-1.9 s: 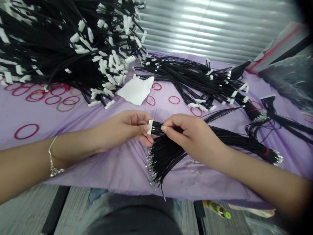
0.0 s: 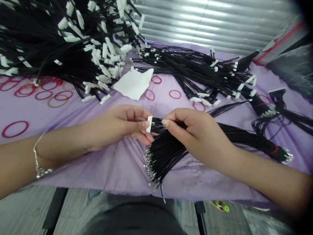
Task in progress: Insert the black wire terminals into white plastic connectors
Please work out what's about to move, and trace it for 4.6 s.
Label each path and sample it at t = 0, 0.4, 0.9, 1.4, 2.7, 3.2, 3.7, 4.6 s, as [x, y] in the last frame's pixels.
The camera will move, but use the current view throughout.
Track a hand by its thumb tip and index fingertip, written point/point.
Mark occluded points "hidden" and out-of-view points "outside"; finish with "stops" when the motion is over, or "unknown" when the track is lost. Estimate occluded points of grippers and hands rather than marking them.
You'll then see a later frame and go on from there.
single black wire with metal terminal: [160, 123] [158, 126] [157, 125] [157, 126] [157, 125] [159, 129] [160, 128] [158, 127]
right hand: [166, 122]/[167, 132] [165, 128]/[164, 134] [163, 126]/[164, 132] [164, 128]/[163, 136] [162, 124]/[161, 126] [165, 129]/[166, 135] [166, 130]/[165, 136] [164, 128]/[163, 136]

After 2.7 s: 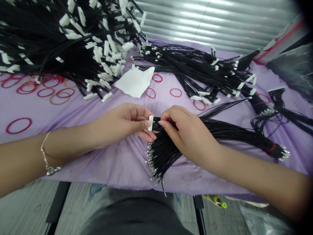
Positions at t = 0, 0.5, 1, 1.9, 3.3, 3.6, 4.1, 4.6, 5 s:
right hand: [163, 122]/[161, 124] [166, 126]/[167, 132] [167, 127]/[166, 133] [165, 126]/[164, 133] [163, 121]/[166, 127] [164, 121]/[168, 126] [163, 121]/[166, 124] [162, 126]/[165, 128] [162, 125]/[163, 129]

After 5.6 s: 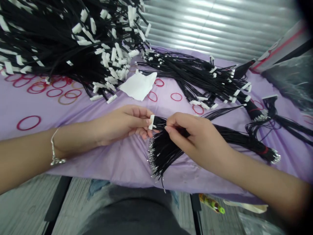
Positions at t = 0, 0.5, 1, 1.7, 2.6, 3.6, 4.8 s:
right hand: [170, 129]/[169, 134] [170, 128]/[170, 135] [169, 128]/[170, 135] [166, 128]/[167, 134] [165, 124]/[165, 131] [166, 149]/[158, 136] [164, 127]/[163, 127]

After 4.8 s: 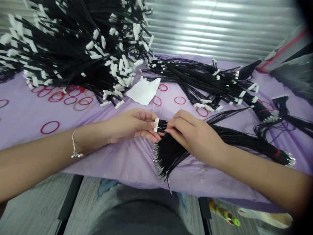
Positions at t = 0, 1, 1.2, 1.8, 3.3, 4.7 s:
white connector with many black wires: [156, 125] [156, 116] [158, 117] [158, 125] [158, 118] hidden
single black wire with metal terminal: hidden [166, 135] [171, 132] [166, 128] hidden hidden
left hand: [161, 128]/[165, 128] [157, 117]/[160, 119] [158, 118]/[161, 120] [160, 127]/[165, 128] [161, 120]/[162, 122] [189, 155]/[201, 135]
right hand: [169, 130]/[168, 130] [169, 135]/[168, 137] [174, 129]/[171, 133] [171, 127]/[171, 128] [174, 140]/[175, 138] unknown

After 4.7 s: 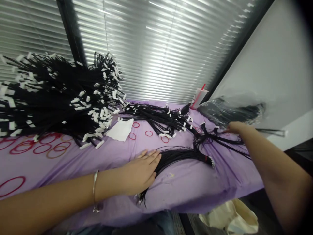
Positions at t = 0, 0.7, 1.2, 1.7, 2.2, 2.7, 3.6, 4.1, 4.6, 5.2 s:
white connector with a few black wires: hidden hidden [156, 107] [126, 146] [128, 145] [132, 155] [134, 160] stops
single black wire with metal terminal: hidden hidden hidden hidden [145, 165] [141, 152] [143, 156] stops
left hand: [158, 175]/[164, 158] [142, 185]/[154, 172] [117, 126]/[135, 131] [129, 150]/[133, 143] [131, 150]/[134, 148] [136, 154]/[137, 155] [138, 161]/[135, 159] stops

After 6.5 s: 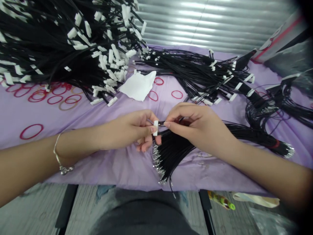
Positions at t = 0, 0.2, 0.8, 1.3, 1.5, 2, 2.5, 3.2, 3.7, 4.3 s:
white connector with a few black wires: [156, 128] [155, 128] [156, 130] [157, 129] [158, 133] [154, 123] [151, 119] [155, 127] [157, 130] [157, 131]
left hand: [162, 131]/[158, 128] [164, 132]/[159, 130] [164, 133]/[159, 131] [165, 130]/[157, 128] [166, 133]/[158, 130] [161, 121]/[156, 124] [157, 117]/[155, 119] [164, 128]/[159, 127] [163, 132]/[159, 130] [162, 132]/[158, 131]
right hand: [167, 124]/[167, 129] [167, 125]/[168, 129] [167, 128]/[167, 132] [165, 127]/[165, 130] [163, 128]/[165, 133] [171, 127]/[169, 123] [168, 138]/[166, 141] [170, 129]/[169, 134] [176, 130]/[178, 138] [176, 131]/[178, 138]

